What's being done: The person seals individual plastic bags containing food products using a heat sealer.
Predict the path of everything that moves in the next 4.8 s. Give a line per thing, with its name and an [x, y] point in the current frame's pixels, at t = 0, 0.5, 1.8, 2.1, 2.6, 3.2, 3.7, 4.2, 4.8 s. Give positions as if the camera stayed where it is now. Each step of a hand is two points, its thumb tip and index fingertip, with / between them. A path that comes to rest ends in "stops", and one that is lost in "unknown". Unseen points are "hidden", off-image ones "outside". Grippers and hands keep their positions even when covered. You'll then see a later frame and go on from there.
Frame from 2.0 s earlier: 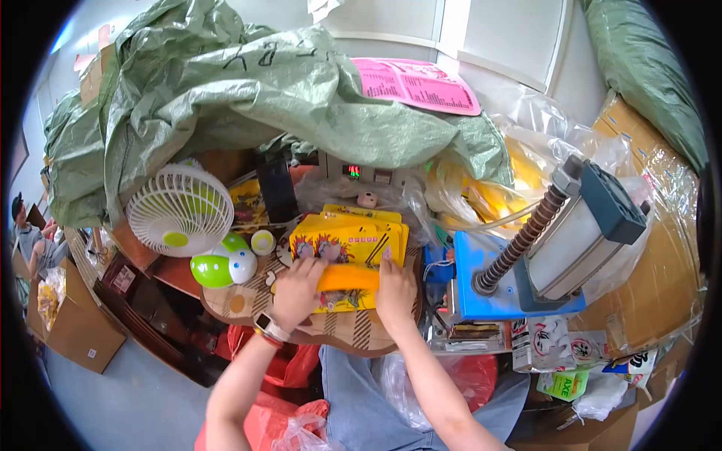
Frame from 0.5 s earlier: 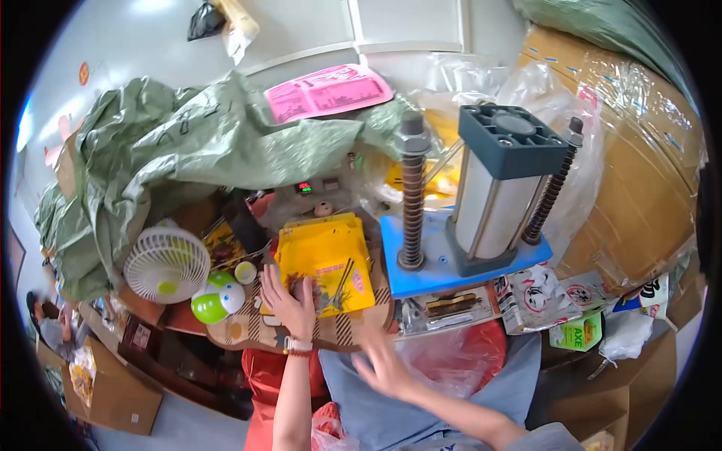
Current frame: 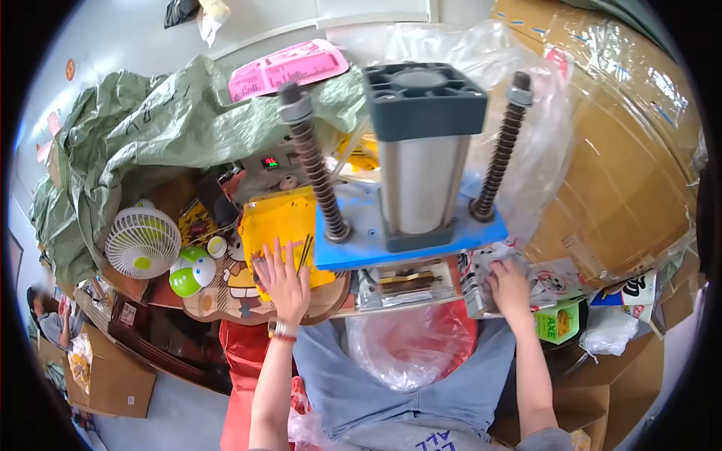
yellow printed pouch: [296, 268] [331, 321] [410, 321] [410, 321] [410, 321] hidden hidden hidden hidden
yellow printed pouch: hidden [296, 276] [279, 264] [285, 269] [369, 306] [425, 298] [425, 291] [425, 291] hidden
yellow printed pouch: hidden hidden hidden hidden hidden [306, 286] [314, 305] [389, 342] [417, 315]
white plastic spout: hidden hidden hidden [501, 275] [440, 326] hidden hidden hidden hidden
white plastic spout: hidden hidden hidden hidden hidden hidden [493, 308] [433, 346] hidden
left hand: [310, 271]/[295, 245] [336, 337]/[337, 325] [312, 274]/[308, 271] [313, 280]/[296, 265] [340, 348]/[352, 330] [400, 304]/[403, 304] [324, 323]/[317, 304] [381, 363]/[385, 349] [406, 304]/[409, 298]
right hand: [492, 280]/[495, 269] [502, 315]/[513, 298] [485, 272]/[488, 253] [498, 285]/[498, 272] [440, 344]/[442, 322] [505, 283]/[514, 267] [482, 322]/[489, 306] [427, 384]/[422, 367] [487, 288]/[486, 276]

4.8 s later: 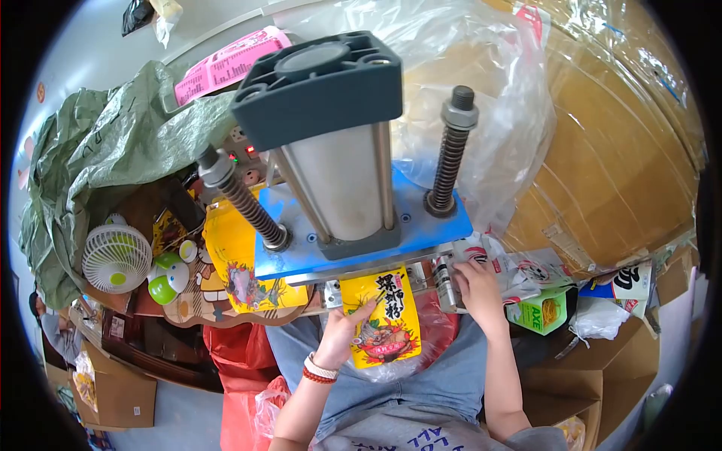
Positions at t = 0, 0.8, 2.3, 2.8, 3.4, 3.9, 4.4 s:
yellow printed pouch: [380, 317] [375, 302] hidden hidden hidden hidden hidden
yellow printed pouch: [262, 289] [330, 351] [395, 311] [395, 311] [395, 311] [395, 311] hidden
yellow printed pouch: hidden [261, 289] [261, 289] [278, 292] [324, 337] [344, 351] [382, 313]
white plastic spout: hidden [372, 371] hidden [364, 275] hidden hidden hidden
white plastic spout: hidden hidden hidden hidden [372, 350] [396, 376] hidden
left hand: [370, 304]/[374, 296] [327, 371]/[340, 359] [278, 272]/[266, 255] [301, 314]/[285, 289] [322, 355]/[330, 344] [347, 374]/[355, 359] [377, 304]/[380, 297]
right hand: [461, 281]/[459, 267] [388, 386]/[371, 366] [459, 348]/[459, 320] [467, 279]/[473, 272] [382, 362]/[388, 352] [397, 385]/[409, 370] [476, 271]/[482, 260]

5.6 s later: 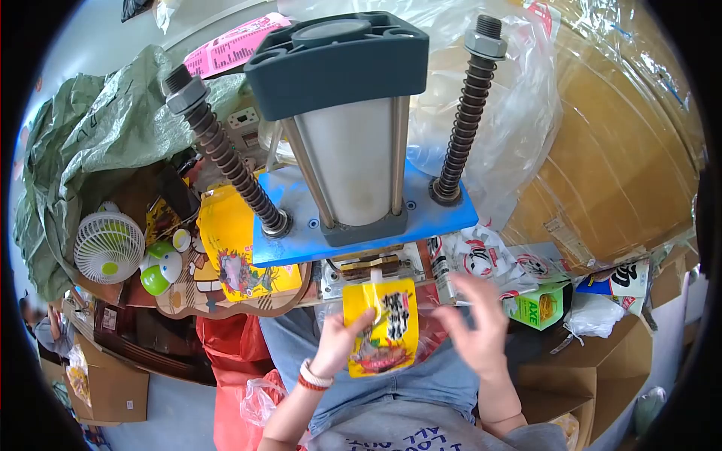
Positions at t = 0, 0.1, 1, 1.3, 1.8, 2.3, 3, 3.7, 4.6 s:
yellow printed pouch: [380, 327] [377, 307] [378, 289] hidden hidden hidden hidden hidden hidden
yellow printed pouch: [256, 275] [256, 275] [326, 333] [382, 336] [379, 303] [379, 303] hidden hidden hidden
yellow printed pouch: hidden hidden hidden [255, 275] [255, 275] [313, 313] [377, 305] [376, 305] hidden
yellow printed pouch: hidden hidden hidden hidden hidden hidden [256, 275] [289, 309] [377, 305]
white plastic spout: [376, 275] [369, 258] hidden hidden hidden hidden hidden hidden hidden
left hand: [370, 313]/[373, 311] [366, 291]/[371, 289] [317, 356]/[327, 345] [371, 340]/[371, 337] [325, 288]/[301, 266] [305, 335]/[313, 321] [366, 291]/[371, 286] [284, 335]/[287, 319] [355, 287]/[358, 284]
right hand: [439, 312]/[453, 279] [475, 281]/[486, 260] [387, 371]/[375, 362] [405, 351]/[413, 318] [461, 304]/[467, 292] [417, 351]/[421, 324] [457, 261]/[462, 241] [430, 347]/[441, 324] [453, 266]/[452, 252]

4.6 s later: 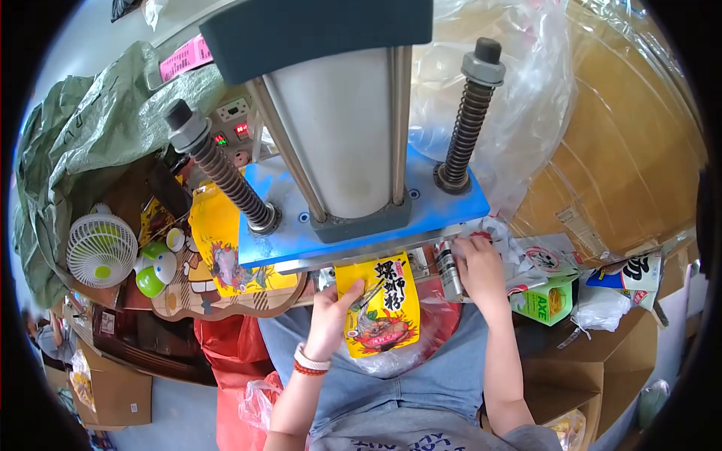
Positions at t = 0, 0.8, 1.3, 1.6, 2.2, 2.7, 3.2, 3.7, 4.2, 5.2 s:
yellow printed pouch: [248, 274] [346, 366] [380, 301] [390, 306] [390, 306] [390, 306] hidden hidden hidden hidden
yellow printed pouch: hidden hidden [245, 271] [246, 276] [319, 337] [376, 355] [376, 300] [377, 298] hidden hidden
yellow printed pouch: hidden hidden hidden hidden hidden [241, 268] [241, 268] [295, 312] [381, 322] [376, 291]
yellow printed pouch: hidden hidden hidden hidden hidden hidden hidden hidden [240, 267] [337, 364]
white plastic spout: hidden [383, 381] [379, 341] [376, 314] [372, 271] hidden hidden hidden hidden hidden
white plastic spout: hidden hidden hidden [462, 251] [433, 361] [406, 344] hidden hidden hidden hidden
white plastic spout: hidden hidden hidden hidden hidden hidden [469, 257] [390, 329] [373, 272] hidden
left hand: [355, 285]/[358, 282] [345, 380]/[347, 366] [365, 284]/[371, 282] [292, 303]/[265, 271] [310, 364]/[323, 347] [365, 361]/[369, 351] [342, 287]/[339, 280] [289, 340]/[298, 322] [367, 314]/[372, 313] [336, 376]/[340, 362]
right hand: [458, 260]/[458, 245] [384, 409]/[367, 396] [462, 239]/[464, 219] [470, 265]/[472, 255] [415, 378]/[439, 353] [398, 365]/[404, 326] [469, 262]/[475, 250] [394, 348]/[395, 322] [450, 305]/[466, 268] [387, 401]/[369, 385]

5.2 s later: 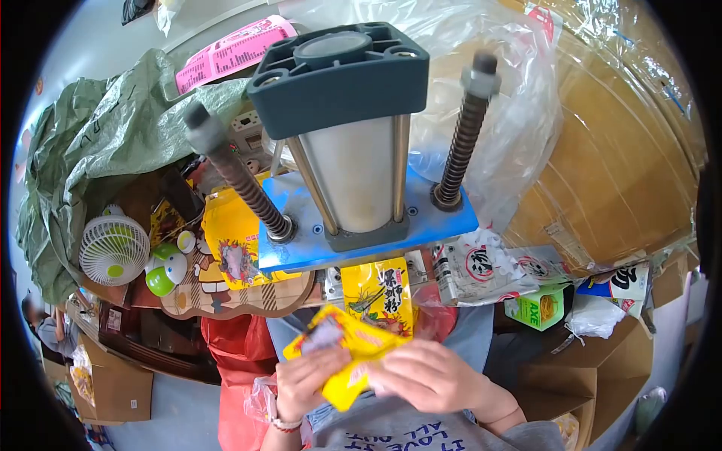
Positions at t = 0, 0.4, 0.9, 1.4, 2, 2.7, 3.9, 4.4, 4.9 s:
yellow printed pouch: [344, 353] [383, 317] [377, 302] [377, 302] hidden hidden hidden hidden hidden
yellow printed pouch: hidden [254, 266] [254, 271] [330, 348] [379, 308] [382, 293] hidden hidden hidden
yellow printed pouch: hidden hidden hidden hidden [251, 264] [322, 331] [398, 323] [398, 323] hidden
yellow printed pouch: hidden hidden hidden hidden hidden [249, 266] [287, 296] [369, 378] [385, 309]
white plastic spout: [380, 382] [374, 267] hidden hidden hidden hidden hidden hidden hidden
white plastic spout: hidden hidden hidden hidden hidden [379, 341] hidden [381, 320] hidden
left hand: [340, 369]/[345, 356] [372, 310]/[377, 307] [297, 296]/[276, 268] [319, 368]/[332, 356] [364, 290]/[371, 287] [305, 353]/[317, 337] [290, 322]/[289, 306] [361, 373]/[363, 365] [363, 288]/[368, 287]
right hand: [385, 390]/[370, 374] [464, 305]/[479, 273] [469, 295]/[471, 284] [388, 386]/[371, 374] [469, 292]/[473, 283] [389, 361]/[384, 344] [460, 303]/[473, 291] [401, 386]/[390, 367] [464, 263]/[464, 246]

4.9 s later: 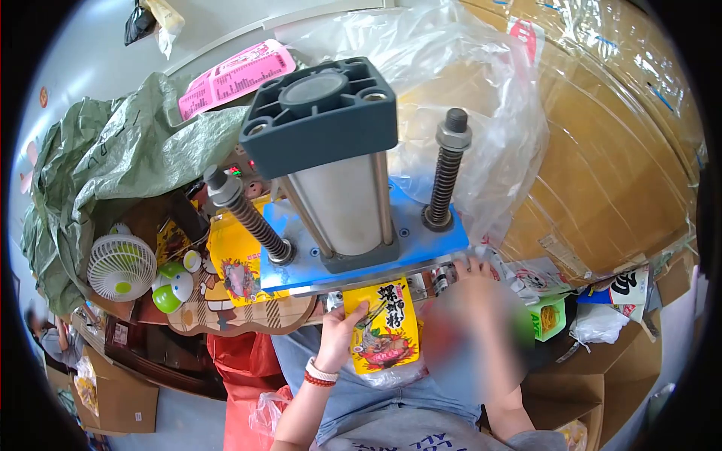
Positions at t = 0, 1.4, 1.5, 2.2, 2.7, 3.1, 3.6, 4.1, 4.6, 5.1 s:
yellow printed pouch: [255, 283] [378, 323] [377, 322] [382, 316] [382, 316] hidden hidden hidden hidden hidden
yellow printed pouch: hidden [257, 284] [257, 284] [331, 349] [393, 342] [377, 318] [378, 327] [378, 327] hidden hidden
yellow printed pouch: hidden hidden hidden hidden [253, 281] [253, 281] [291, 314] [358, 376] [372, 321] [374, 327]
yellow printed pouch: hidden hidden hidden hidden hidden hidden hidden hidden [250, 281] [303, 332]
white plastic spout: hidden hidden hidden [396, 359] [396, 329] [391, 331] [384, 333] [376, 335] hidden hidden
white plastic spout: hidden hidden hidden hidden hidden hidden [460, 320] [392, 369] hidden hidden
left hand: [362, 306]/[368, 305] [364, 304]/[370, 300] [353, 307]/[352, 301] [324, 369]/[331, 355] [384, 356]/[386, 352] [368, 310]/[373, 306] [290, 342]/[296, 325] [368, 380]/[368, 372] [345, 303]/[344, 295] [300, 355]/[306, 338]
right hand: [462, 278]/[462, 261] [458, 289]/[466, 278] [456, 299]/[462, 293] [407, 365]/[402, 354] [406, 352]/[412, 315] [459, 277]/[457, 263] [447, 327]/[454, 306] [387, 388]/[388, 345] [464, 286]/[465, 272] [404, 362]/[411, 349]

